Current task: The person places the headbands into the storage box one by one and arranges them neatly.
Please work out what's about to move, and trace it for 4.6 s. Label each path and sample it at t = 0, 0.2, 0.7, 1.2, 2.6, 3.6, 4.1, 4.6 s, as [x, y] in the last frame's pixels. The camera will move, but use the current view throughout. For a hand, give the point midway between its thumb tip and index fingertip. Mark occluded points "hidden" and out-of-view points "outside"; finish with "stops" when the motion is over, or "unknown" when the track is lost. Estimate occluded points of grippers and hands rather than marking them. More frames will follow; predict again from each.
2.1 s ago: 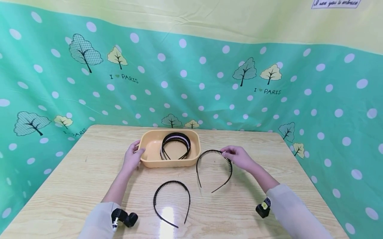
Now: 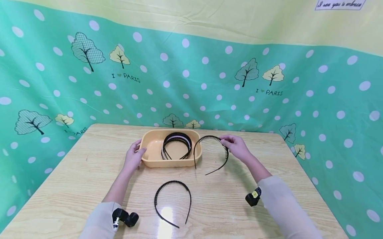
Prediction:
black toothed headband: [211, 154] [211, 153] [209, 148] [207, 146] [203, 139] [199, 137] [196, 136] [194, 136]
right hand: [219, 140] [218, 139] [217, 134] [216, 133] [212, 127] [208, 124] [205, 123] [203, 123]

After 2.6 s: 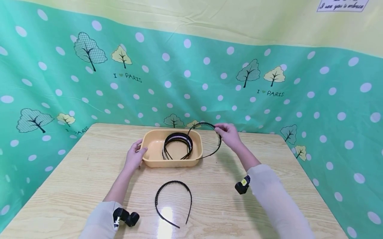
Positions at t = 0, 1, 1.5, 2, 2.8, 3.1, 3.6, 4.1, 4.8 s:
black toothed headband: [204, 139] [200, 138] [197, 136] [195, 136] [191, 138] [189, 138] [186, 140] [183, 142] [181, 143]
right hand: [213, 127] [209, 124] [207, 123] [204, 124] [200, 126] [197, 126] [192, 127] [188, 128] [186, 129]

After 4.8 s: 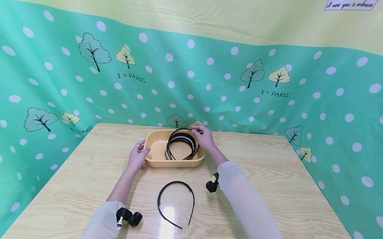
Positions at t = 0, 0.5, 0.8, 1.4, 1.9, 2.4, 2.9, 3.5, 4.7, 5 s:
right hand: [189, 129] [190, 132] [190, 133] [189, 134] [190, 134] [190, 132] [192, 132] [195, 134] [197, 142] [194, 146]

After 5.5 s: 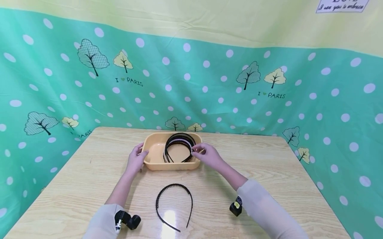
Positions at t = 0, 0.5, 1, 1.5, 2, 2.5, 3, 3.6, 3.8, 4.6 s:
right hand: [190, 152] [187, 159] [183, 167] [179, 176] [175, 182] [171, 186] [167, 188] [168, 188] [169, 187] [173, 183]

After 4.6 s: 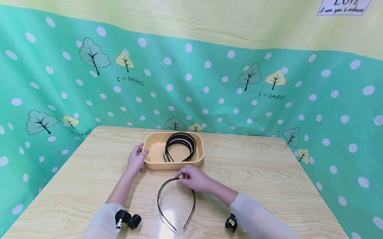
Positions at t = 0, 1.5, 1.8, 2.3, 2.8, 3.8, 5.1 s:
black toothed headband: [177, 202] [181, 182] [183, 178] [187, 167] [188, 163] [190, 158] [188, 147]
right hand: [173, 182] [183, 163] [185, 160] [190, 150] [192, 147] [195, 143] [193, 133]

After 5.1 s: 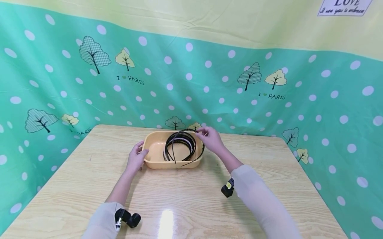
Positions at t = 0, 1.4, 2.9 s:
black toothed headband: [188, 147] [182, 144] [180, 146]

